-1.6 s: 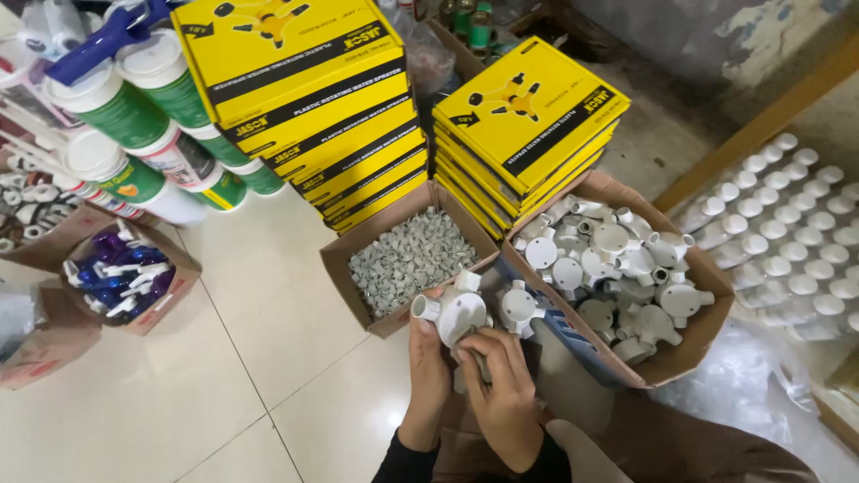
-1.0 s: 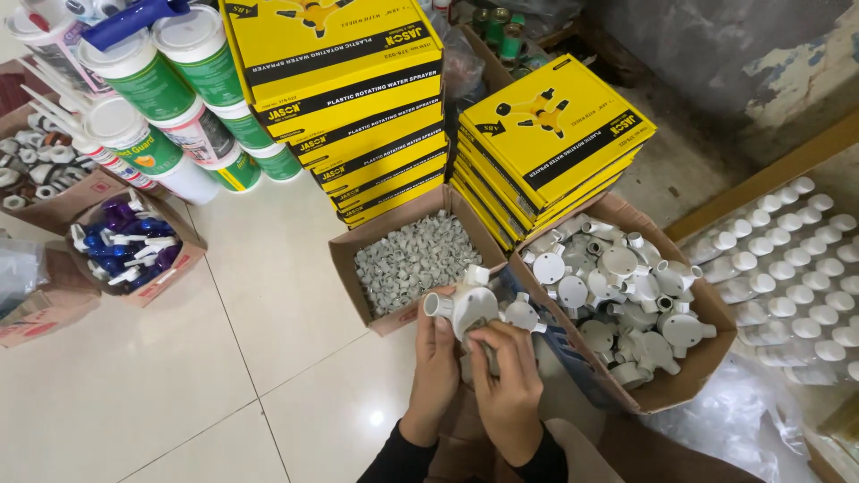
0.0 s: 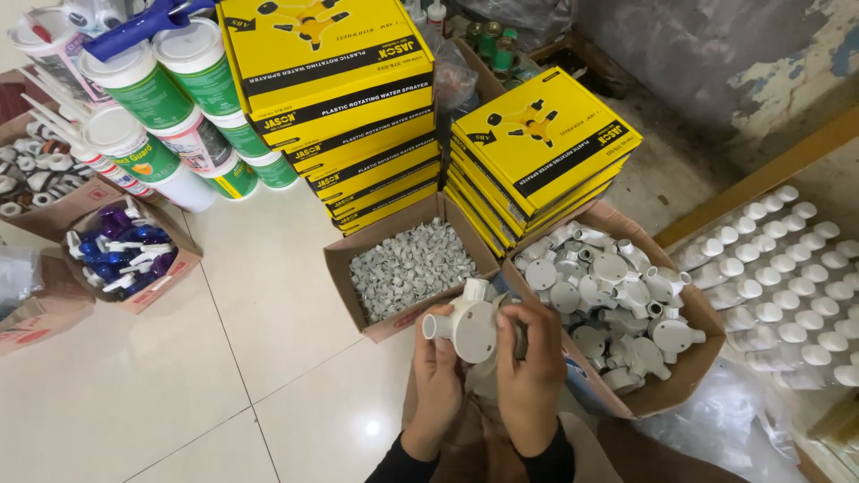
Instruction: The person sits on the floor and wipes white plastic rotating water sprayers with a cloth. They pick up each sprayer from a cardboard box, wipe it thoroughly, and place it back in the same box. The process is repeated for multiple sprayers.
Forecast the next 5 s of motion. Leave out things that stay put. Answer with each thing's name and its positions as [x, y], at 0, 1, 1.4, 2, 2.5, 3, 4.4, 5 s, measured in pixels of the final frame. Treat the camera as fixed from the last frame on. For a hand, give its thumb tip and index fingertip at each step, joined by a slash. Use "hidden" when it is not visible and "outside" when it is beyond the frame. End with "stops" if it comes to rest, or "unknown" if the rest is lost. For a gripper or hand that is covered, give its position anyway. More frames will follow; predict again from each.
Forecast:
white round plastic fitting with spouts: [472, 330] [496, 328] [477, 332] [492, 345] [511, 349] [512, 351] [518, 365] [521, 370]
beige wiping cloth: [498, 352] [507, 357] [506, 358] [518, 382] [518, 391] [516, 389] [535, 380] [524, 397]
left hand: [440, 337]/[452, 313] [465, 334]/[479, 312] [484, 352]/[458, 310] [506, 357]/[494, 326] [514, 352]/[517, 328] [520, 357]/[511, 328] [540, 384]/[535, 334] [539, 377]/[539, 337]
right hand: [504, 322]/[508, 314] [501, 337]/[501, 329] [512, 345]/[518, 335] [533, 342]/[528, 332] [525, 358]/[520, 344] [524, 365]/[517, 350] [540, 367]/[540, 366] [515, 377]/[522, 349]

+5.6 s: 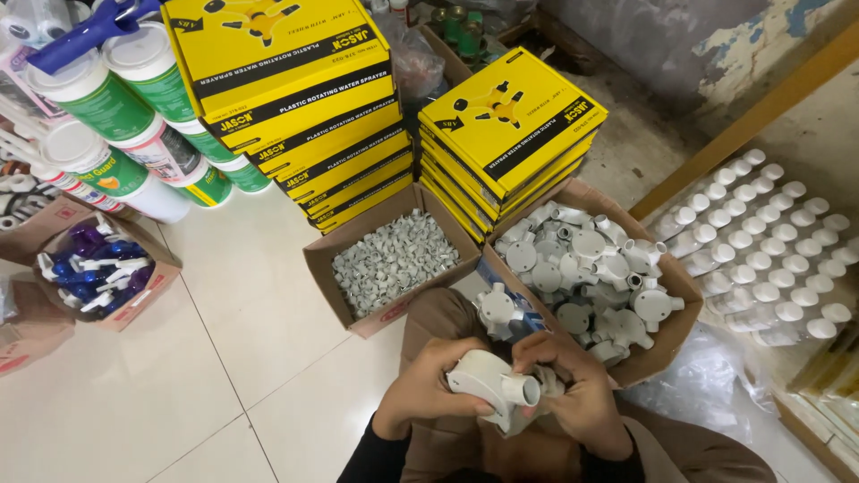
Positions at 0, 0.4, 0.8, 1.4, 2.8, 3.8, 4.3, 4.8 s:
white round plastic fitting with spouts: [486, 384] [478, 375] [468, 394] [479, 414] [472, 401] [479, 417] [483, 423] [483, 425]
beige wiping cloth: [540, 392] [546, 394] [527, 400] [547, 424] [527, 387] [509, 359] [532, 409] [525, 427]
left hand: [493, 411]/[496, 371] [491, 403]/[495, 355] [484, 426]/[489, 372] [488, 444]/[498, 395] [476, 429]/[486, 375] [478, 440]/[501, 388] [479, 442]/[507, 390] [483, 443]/[504, 398]
right hand: [515, 404]/[517, 371] [585, 379]/[550, 362] [527, 434]/[499, 390] [523, 465]/[521, 426] [561, 375]/[543, 372] [547, 432]/[502, 419] [581, 405]/[521, 410] [553, 418]/[513, 437]

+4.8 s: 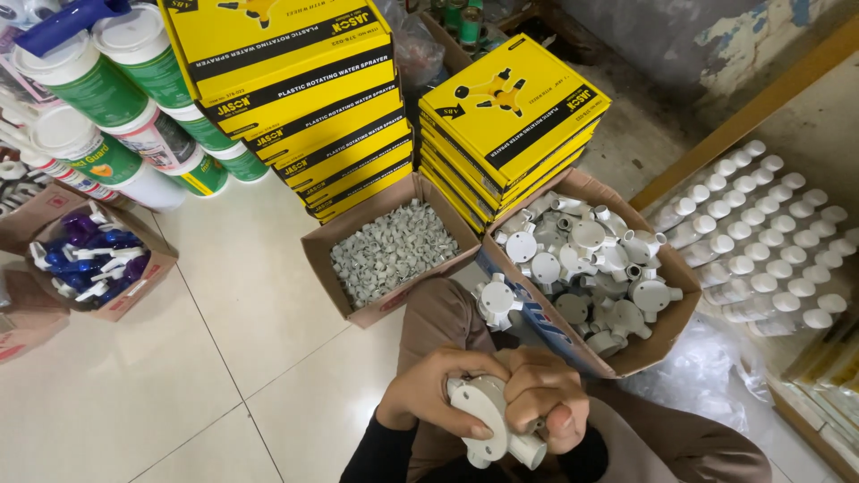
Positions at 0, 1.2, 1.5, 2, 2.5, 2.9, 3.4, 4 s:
white round plastic fitting with spouts: [486, 416] [486, 377] [486, 351] [491, 361] [506, 366] [500, 364] [491, 359] [513, 361]
beige wiping cloth: [532, 419] [521, 403] [531, 376] [511, 343] [530, 354] [529, 342] [526, 363] [548, 372]
left hand: [486, 434]/[508, 389] [502, 402]/[504, 350] [491, 367]/[481, 317] [457, 405]/[488, 343] [526, 380]/[508, 349] [530, 353]/[519, 348] [518, 365]/[486, 345] [538, 384]/[503, 299]
right hand: [561, 409]/[518, 428] [533, 382]/[530, 385] [577, 373]/[565, 381] [507, 363]/[511, 352] [547, 358]/[541, 345] [498, 394]/[505, 367] [538, 361]/[533, 336] [548, 374]/[533, 331]

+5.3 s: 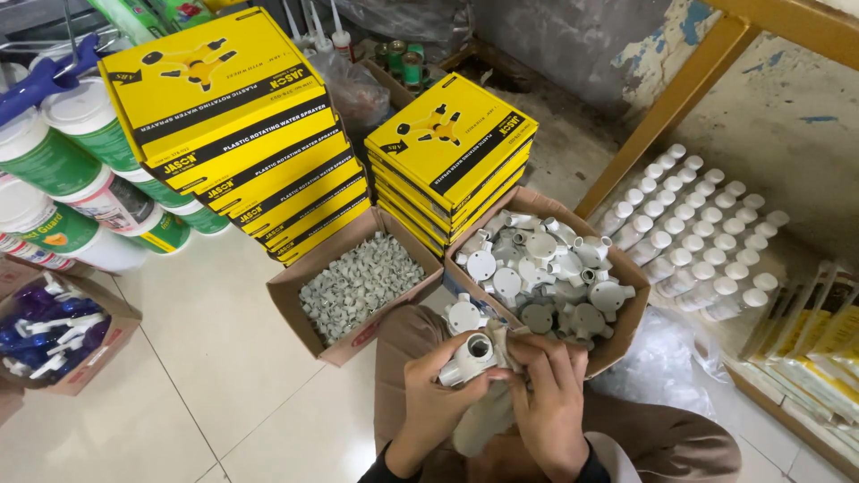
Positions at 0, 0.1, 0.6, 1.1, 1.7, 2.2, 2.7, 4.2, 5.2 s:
white round plastic fitting with spouts: [470, 360] [478, 358] [541, 355] [580, 368] [586, 358] [567, 349] [541, 327] [548, 341] [498, 330]
beige wiping cloth: [491, 396] [507, 381] [570, 356] [604, 348] [562, 370] [583, 390] [557, 375] [564, 392] [522, 391]
left hand: [487, 368]/[486, 340] [500, 373]/[496, 348] [526, 341]/[542, 345] [565, 360]/[571, 349] [546, 349]/[582, 338] [516, 337]/[574, 320] [525, 338]/[504, 287] [537, 361]/[529, 329] [481, 338]/[468, 318]
right hand: [506, 364]/[512, 349] [520, 358]/[522, 355] [566, 385]/[578, 367] [613, 371]/[620, 354] [568, 379]/[574, 353] [595, 385]/[593, 367] [554, 384]/[562, 369] [582, 361]/[589, 349] [523, 359]/[513, 352]

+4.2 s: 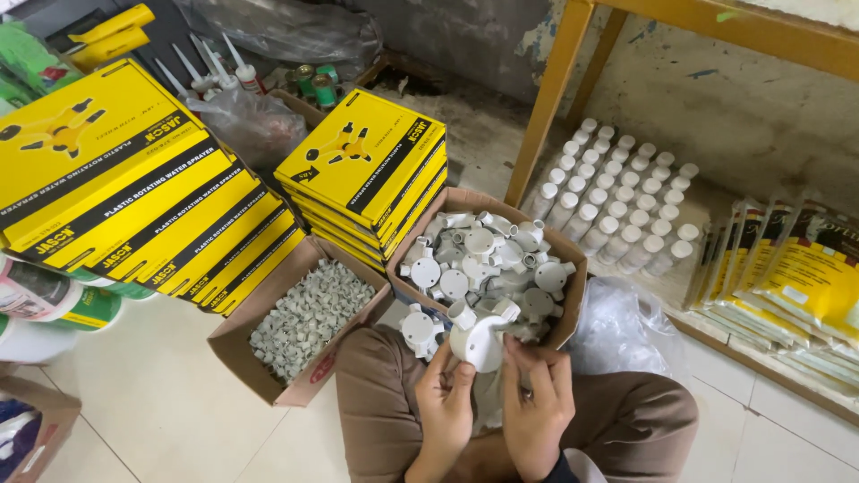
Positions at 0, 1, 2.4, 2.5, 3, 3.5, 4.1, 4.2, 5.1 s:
white round plastic fitting with spouts: [478, 339] [438, 336] [409, 324] stops
beige wiping cloth: [494, 389] [474, 391] [465, 380] [473, 385] [538, 352] [524, 333] [498, 395] [505, 410] [490, 366]
white round plastic fitting with spouts: [536, 305] [536, 305] [536, 305] [536, 305] [536, 305] [529, 297] [493, 327] [481, 338] [479, 361]
left hand: [469, 362]/[462, 331] [420, 350]/[411, 330] [411, 338]/[378, 325] [420, 335]/[393, 320] [511, 306]/[514, 288] [514, 288]/[499, 281] [484, 326]/[461, 292] [471, 336]/[468, 304] [459, 362]/[482, 331]
right hand: [507, 353]/[510, 341] [469, 360]/[461, 354] [456, 353]/[467, 377] [466, 356]/[474, 377] [537, 323]/[550, 310] [524, 320]/[530, 302] [502, 373]/[496, 352] [532, 374]/[528, 378] [508, 393]/[494, 357]

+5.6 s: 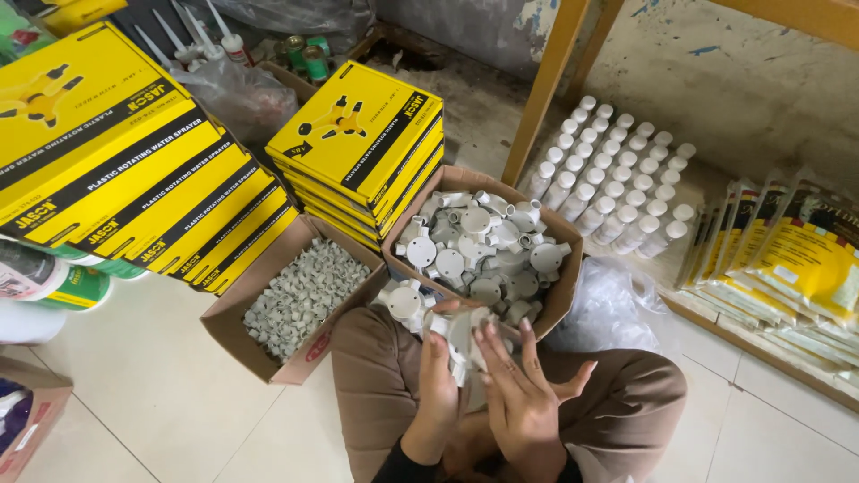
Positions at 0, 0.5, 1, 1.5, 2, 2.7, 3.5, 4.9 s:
beige wiping cloth: [472, 335] [481, 347] [511, 364] [492, 342] [479, 331] [490, 340] [506, 360] [507, 330]
white round plastic fitting with spouts: [460, 341] [473, 344] [471, 340] [477, 342] [475, 341] [478, 344] [469, 342] [472, 350]
left hand: [431, 335]/[461, 309] [432, 334]/[467, 310] [421, 328]/[458, 303] [448, 330]/[484, 308] [446, 327]/[484, 308] [448, 328]/[478, 304] [419, 335]/[450, 299] [479, 349]/[471, 320]
right hand: [491, 373]/[480, 338] [491, 393]/[467, 358] [474, 390]/[444, 357] [476, 381]/[462, 346] [485, 368]/[476, 332] [478, 379]/[463, 341] [468, 392]/[447, 364] [501, 362]/[483, 331]

